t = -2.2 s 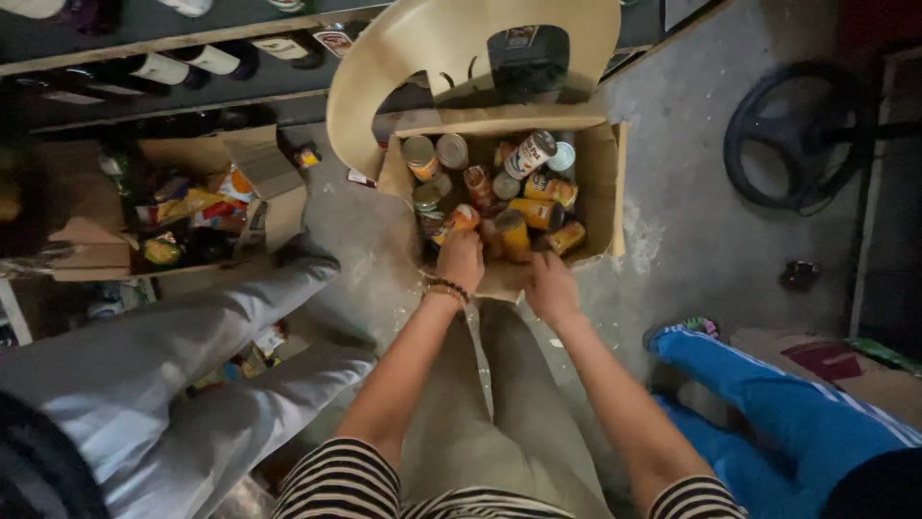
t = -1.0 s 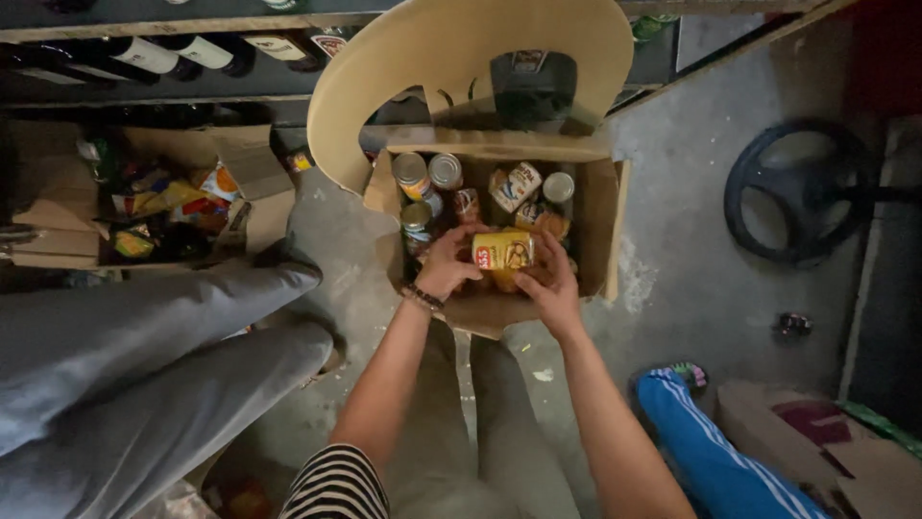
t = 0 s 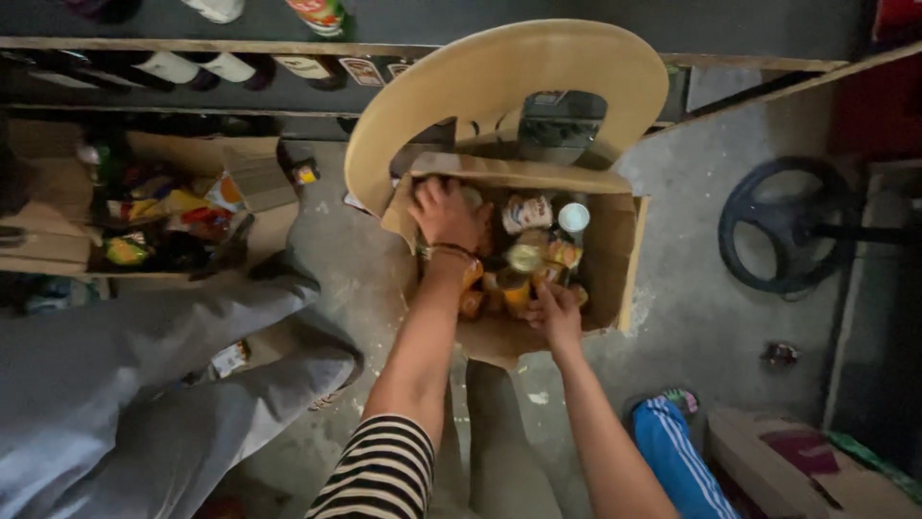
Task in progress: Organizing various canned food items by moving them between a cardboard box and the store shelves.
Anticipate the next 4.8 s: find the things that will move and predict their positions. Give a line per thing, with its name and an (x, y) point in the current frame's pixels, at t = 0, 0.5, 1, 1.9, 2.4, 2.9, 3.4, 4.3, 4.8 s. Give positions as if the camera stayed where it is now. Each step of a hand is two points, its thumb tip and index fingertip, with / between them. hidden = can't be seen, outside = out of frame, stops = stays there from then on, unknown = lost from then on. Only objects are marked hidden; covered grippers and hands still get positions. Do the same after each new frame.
yellow Wow Ulam can: hidden hidden hidden (491, 234) (469, 220) (511, 227) (476, 206) hidden hidden
orange can with blue logo: (429, 192) (443, 208) (460, 196) (541, 244) stops
left hand: (489, 205)/(449, 178) (482, 268)/(457, 265) (494, 202)/(444, 183) (475, 204)/(468, 204) (479, 223)/(452, 217) (514, 284)/(471, 249) (488, 297)/(395, 238) (370, 51)/outside (422, 19)/outside
right hand: (543, 285)/(539, 280) (529, 292)/(530, 286) (521, 304)/(528, 298) (516, 316)/(523, 311) (522, 293)/(522, 287) (540, 234)/(532, 205) (556, 176)/(563, 100) unknown

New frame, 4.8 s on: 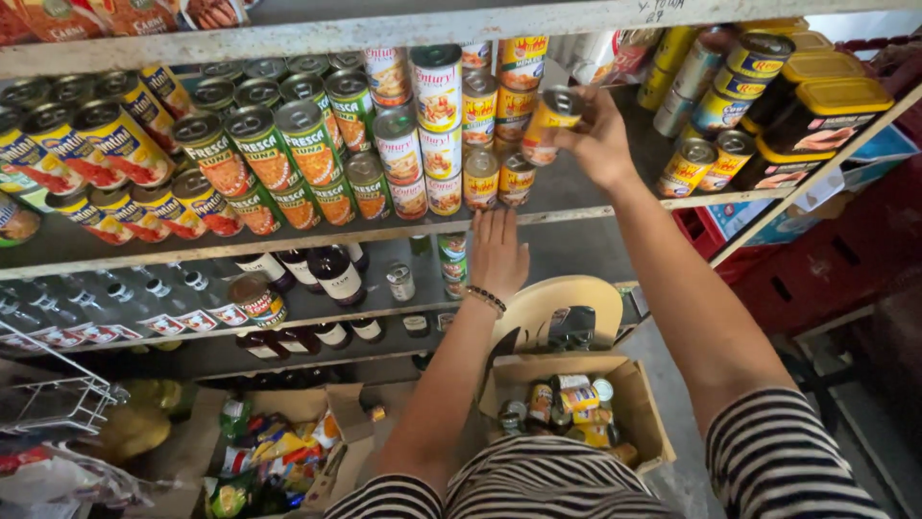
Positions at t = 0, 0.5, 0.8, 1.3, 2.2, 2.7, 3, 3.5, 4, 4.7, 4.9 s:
yellow Wow Ulam can: (550, 125) (583, 146) (579, 162) (572, 177) (572, 177) (572, 177) (572, 177) (572, 177) (570, 177) (540, 158) (541, 162)
yellow Wow Ulam can: (725, 161) (725, 161) (725, 161) (725, 161) (728, 173) (648, 117) (589, 129) (585, 134) (588, 130) (550, 114) (551, 113)
left hand: (525, 247)/(512, 210) (516, 255)/(508, 209) (519, 255)/(512, 211) (511, 249)/(509, 214) (508, 252)/(508, 217) (506, 247)/(506, 219) (510, 247)/(508, 216) (510, 248)/(509, 218) (512, 250)/(510, 217) (510, 264)/(505, 219) (508, 265)/(505, 220)
right hand: (547, 136)/(568, 94) (565, 152)/(595, 121) (561, 173)/(592, 135) (618, 175)/(613, 139) (721, 158)/(734, 123) (651, 118)/(658, 73) (587, 121)/(585, 85) (573, 134)/(580, 92) (555, 201)/(596, 154) (530, 176)/(551, 144) (544, 184)/(565, 150)

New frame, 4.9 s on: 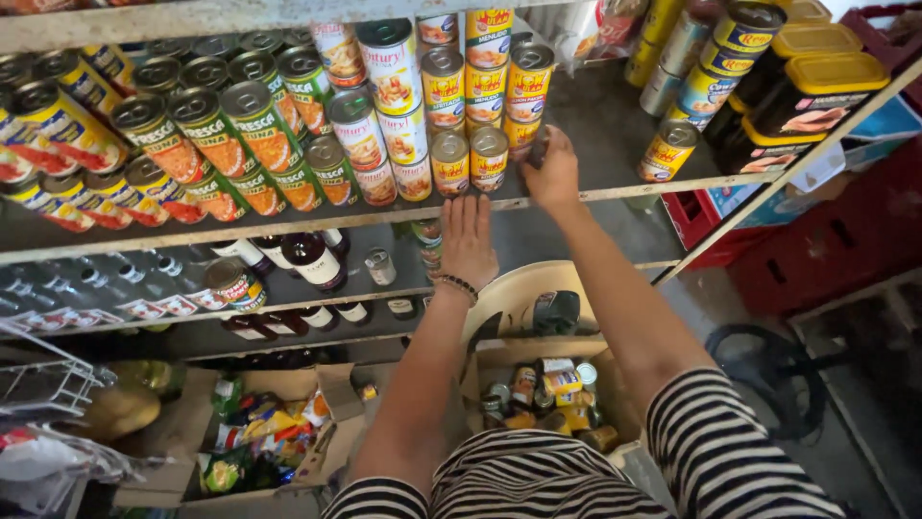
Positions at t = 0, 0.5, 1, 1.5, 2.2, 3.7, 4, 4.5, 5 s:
yellow 555 can: hidden hidden hidden (515, 358) (538, 386) (509, 349) stops
yellow can with silver lid: hidden hidden hidden hidden hidden hidden hidden (489, 371) (484, 347)
left hand: (486, 243)/(482, 197) (508, 312)/(505, 289) (508, 443)/(498, 431) (530, 390)/(528, 380) (520, 398)/(519, 400) (501, 396)/(482, 371) (487, 382)/(475, 370) (487, 378)/(484, 357) (492, 351)/(472, 343)
right hand: (525, 159)/(546, 123) (549, 284)/(555, 259) (575, 430)/(578, 406) (574, 439)/(575, 418) (566, 420)/(568, 402) (541, 420)/(551, 399) (536, 419)/(553, 407) (543, 418)/(553, 413) (542, 422)/(552, 416)

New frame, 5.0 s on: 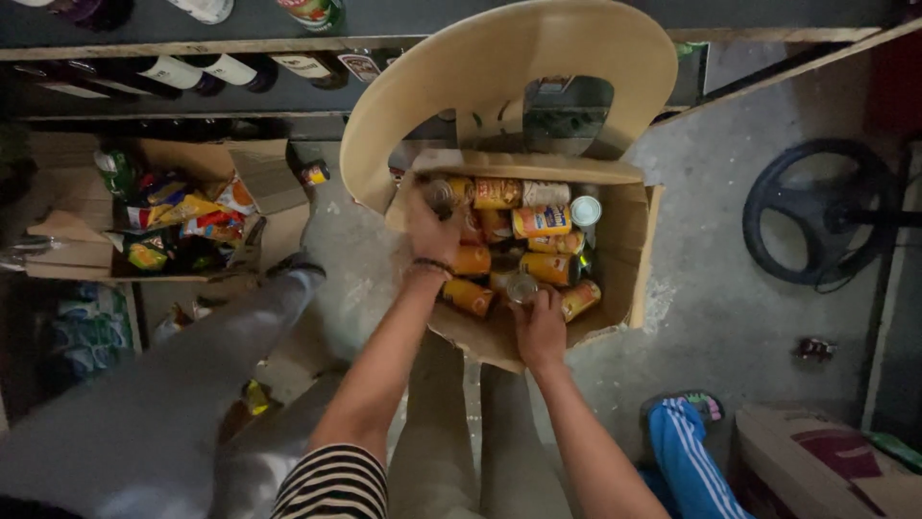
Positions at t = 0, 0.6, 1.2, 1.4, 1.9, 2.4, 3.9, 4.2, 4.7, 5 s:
red Uni Pak squid can: hidden hidden hidden (464, 238) (584, 266) (808, 282) hidden hidden hidden hidden
left hand: (461, 201)/(432, 183) (482, 233)/(476, 210) (467, 236)/(462, 240) (476, 251)/(469, 249) (547, 298)/(535, 308) (646, 287)/(638, 274) outside (578, 88)/(592, 80) (446, 240)/(441, 246) (454, 234)/(424, 212)
right hand: (515, 304)/(531, 299) (507, 302)/(524, 290) (508, 283)/(516, 266) (512, 275)/(516, 270) (602, 265)/(578, 238) (677, 255)/(716, 163) outside (649, 52)/(694, 17) (539, 262)/(543, 246) (520, 284)/(529, 272)

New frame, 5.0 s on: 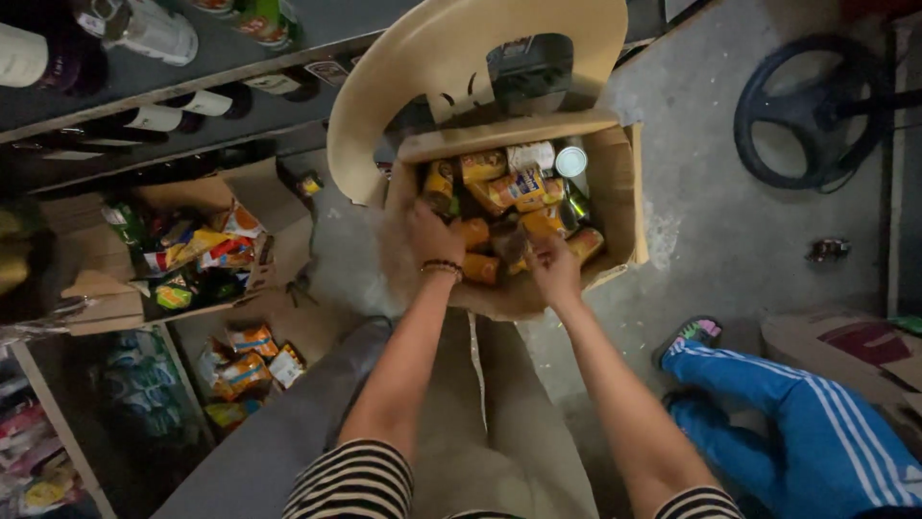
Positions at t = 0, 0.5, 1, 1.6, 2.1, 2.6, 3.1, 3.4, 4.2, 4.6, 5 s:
yellow Wow Ulam can: hidden hidden (478, 263) (364, 350) hidden hidden hidden hidden hidden hidden hidden
small yellow-orange can: (517, 252) (525, 241) hidden hidden outside outside outside outside hidden hidden hidden
left hand: (455, 218)/(423, 203) (463, 203)/(429, 180) (450, 270)/(449, 229) (383, 283)/(370, 223) unknown
right hand: (528, 252)/(535, 238) (529, 265)/(536, 252) (489, 289)/(511, 235) (378, 364)/(391, 291) (8, 349)/outside unknown

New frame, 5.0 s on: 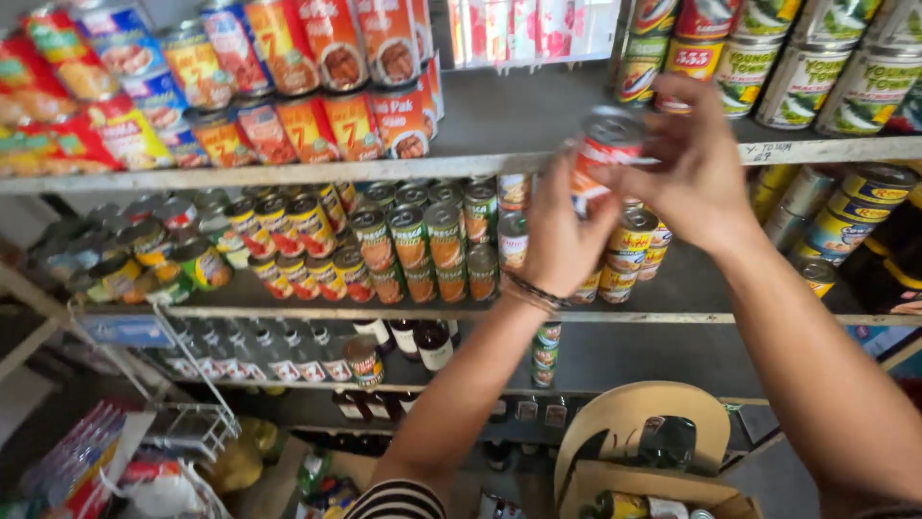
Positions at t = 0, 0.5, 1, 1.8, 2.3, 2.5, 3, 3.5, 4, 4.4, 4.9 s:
red Uni Pak squid can: (605, 159) (498, 4) outside outside outside (397, 2) hidden hidden hidden hidden hidden
left hand: (621, 196)/(574, 138) (528, 107)/(459, 56) (547, 153)/(520, 121) (548, 161)/(524, 124) (536, 158)/(520, 112) (537, 159)/(517, 109) (533, 159)/(510, 112) (534, 164)/(509, 118) (530, 163)/(510, 118) (553, 188)/(537, 133) (638, 416)/(641, 409)
right hand: (608, 177)/(660, 89) (502, 13)/outside outside outside outside/(402, 4) outside/(399, 22) (432, 56)/(421, 67) (427, 73)/(422, 70) (448, 42)/(436, 53) (526, 113)/(519, 98) (663, 386)/(658, 376)

